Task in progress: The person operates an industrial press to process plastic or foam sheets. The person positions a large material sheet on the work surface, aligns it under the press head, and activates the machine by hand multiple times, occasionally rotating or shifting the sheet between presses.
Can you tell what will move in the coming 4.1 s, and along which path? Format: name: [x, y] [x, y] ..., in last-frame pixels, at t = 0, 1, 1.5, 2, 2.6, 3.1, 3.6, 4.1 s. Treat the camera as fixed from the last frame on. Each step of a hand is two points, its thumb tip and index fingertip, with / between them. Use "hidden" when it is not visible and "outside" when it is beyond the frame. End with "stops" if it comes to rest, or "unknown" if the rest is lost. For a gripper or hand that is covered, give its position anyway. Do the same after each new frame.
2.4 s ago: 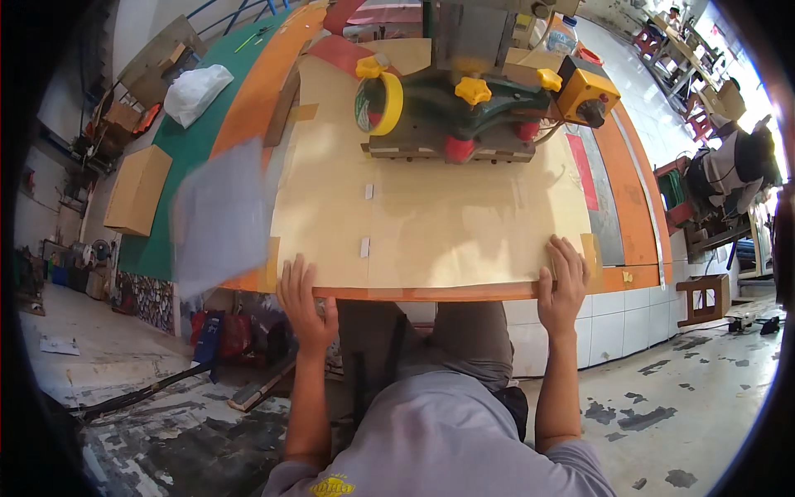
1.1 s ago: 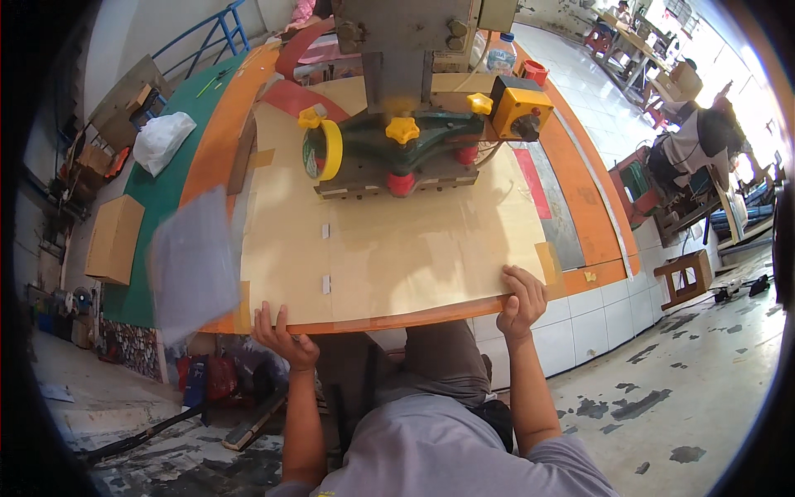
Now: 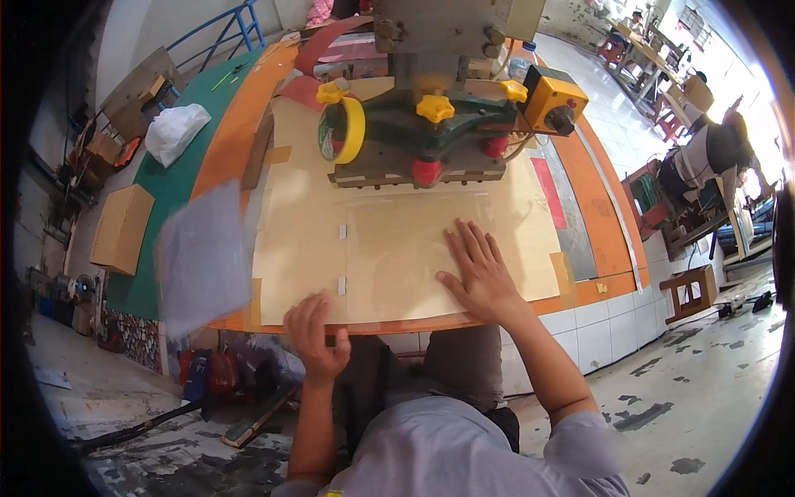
clear plastic sheet: [422, 255] [590, 352] hidden hidden hidden hidden hidden hidden
clear plastic sheet: hidden hidden hidden [196, 257] [201, 262] [440, 338] [422, 275] [421, 270]
left hand: [342, 323]/[325, 297] [234, 302]/[222, 276] [233, 296]/[230, 287] [210, 282]/[211, 285] [272, 292]/[271, 278] [396, 354]/[387, 321] [392, 320]/[380, 283] [391, 317]/[379, 279]
right hand: [442, 270]/[453, 228] [629, 361]/[626, 357] [585, 361]/[584, 358] [510, 373]/[516, 367] [447, 357]/[430, 350] [510, 324]/[505, 315] [495, 287]/[498, 263] [499, 282]/[498, 257]

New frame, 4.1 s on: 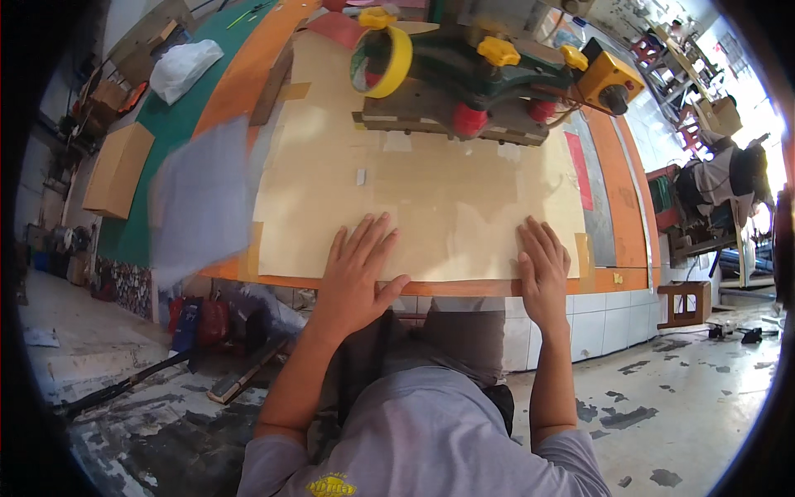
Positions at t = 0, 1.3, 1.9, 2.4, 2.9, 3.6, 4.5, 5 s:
left hand: [404, 275]/[395, 231] [370, 258]/[366, 217] [341, 281]/[332, 249] [338, 285]/[327, 251] [335, 287]/[322, 252] [354, 155]/[352, 131] unknown
right hand: [522, 251]/[523, 225] [524, 249]/[526, 222] [545, 275]/[544, 251] [543, 281]/[545, 253] [546, 280]/[545, 256] [510, 167]/[518, 143] [462, 190]/[475, 151] [466, 190]/[482, 152]

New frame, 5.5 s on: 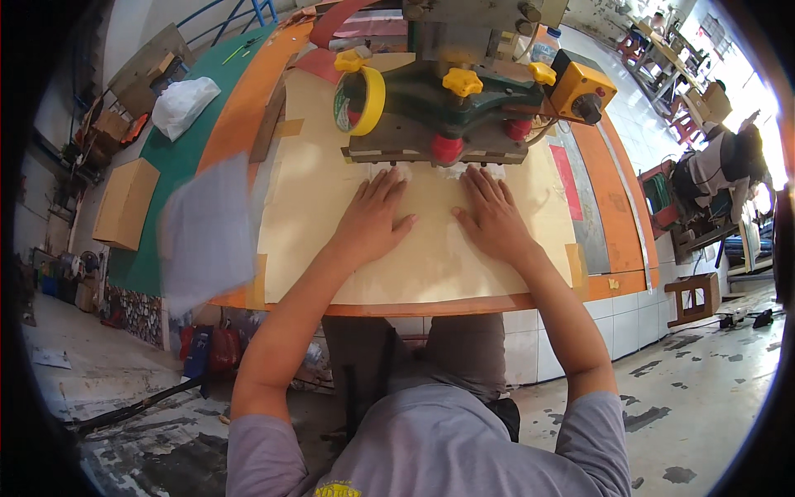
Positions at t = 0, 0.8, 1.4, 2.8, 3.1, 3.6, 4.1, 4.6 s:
clear plastic sheet: [437, 239] [433, 238] [433, 238] [433, 238] [437, 237] [580, 328] hidden hidden
left hand: [410, 215]/[399, 177] [340, 295]/[335, 267] [334, 290]/[334, 271] [337, 292]/[336, 273] [339, 290]/[338, 270] [333, 289]/[332, 272] stops
right hand: [456, 208]/[469, 172] [531, 273]/[531, 250] [544, 278]/[535, 269] [472, 306]/[460, 284] [478, 291]/[463, 264] [660, 336]/[654, 319] [679, 331]/[678, 328] [655, 320]/[654, 319]

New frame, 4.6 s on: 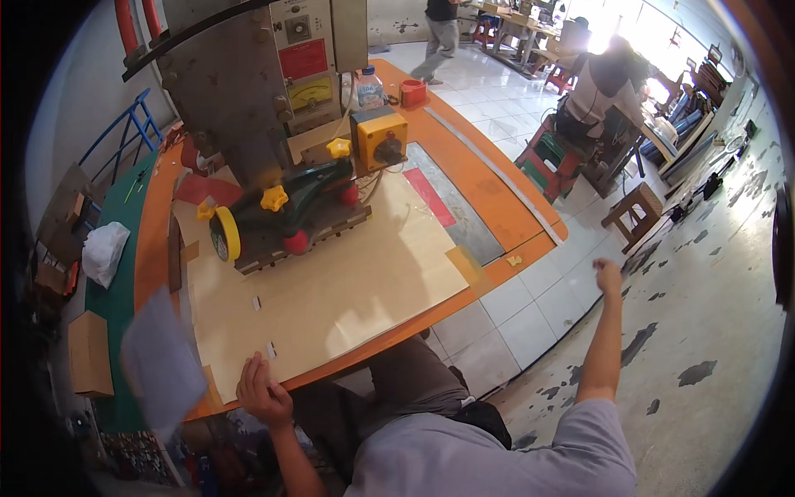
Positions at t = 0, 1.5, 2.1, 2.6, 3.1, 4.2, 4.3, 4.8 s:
clear plastic sheet: hidden hidden [162, 355] [166, 358] [382, 359] [338, 313] stops
left hand: [268, 376]/[263, 361] [181, 399]/[176, 389] [141, 378]/[145, 375] [226, 393]/[226, 384] [361, 388]/[339, 356] [329, 383]/[301, 347] [311, 383]/[290, 351] [315, 381]/[293, 352]
right hand: [595, 262]/[594, 261] [464, 363]/[467, 360] [389, 395]/[397, 389] [310, 407]/[290, 387] [430, 332]/[430, 325] [415, 309]/[407, 283] stops

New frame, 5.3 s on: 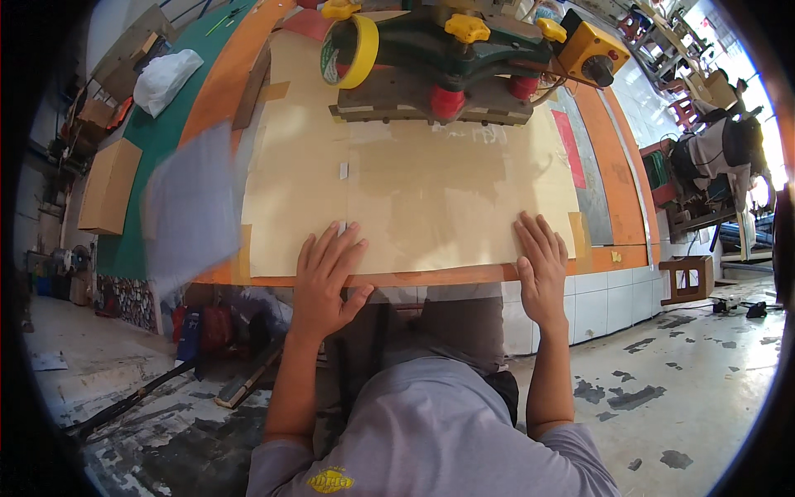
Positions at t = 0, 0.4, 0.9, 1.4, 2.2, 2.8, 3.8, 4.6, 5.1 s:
left hand: [374, 282]/[361, 241] [373, 280]/[359, 238] [359, 274]/[353, 236] [312, 276]/[299, 247] [310, 286]/[296, 254] [328, 155]/[321, 131] [397, 177]/[386, 140] [376, 254]/[370, 212] [376, 253]/[368, 209]

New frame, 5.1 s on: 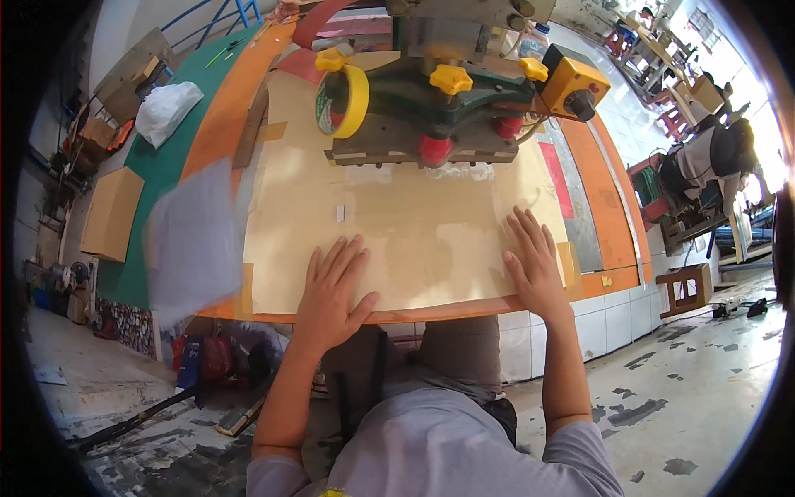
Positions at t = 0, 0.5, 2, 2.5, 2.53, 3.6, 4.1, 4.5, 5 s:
clear plastic sheet: [420, 241] [420, 246] [424, 244] [424, 244] [424, 244] [439, 260] [471, 314] [456, 312] [439, 321]
left hand: [373, 291]/[365, 249] [372, 288]/[363, 248] [340, 306]/[333, 279] [339, 308]/[333, 282] [339, 308]/[332, 282] [335, 301]/[331, 270] [434, 285]/[427, 249] [420, 274]/[411, 265] [404, 276]/[412, 278]
right hand: [504, 251]/[511, 215] [504, 262]/[509, 231] [541, 257]/[535, 260] [519, 269]/[523, 258] [513, 272]/[519, 258] [500, 292]/[483, 273] [558, 357]/[549, 353] [531, 374]/[520, 369] [526, 397]/[512, 374]

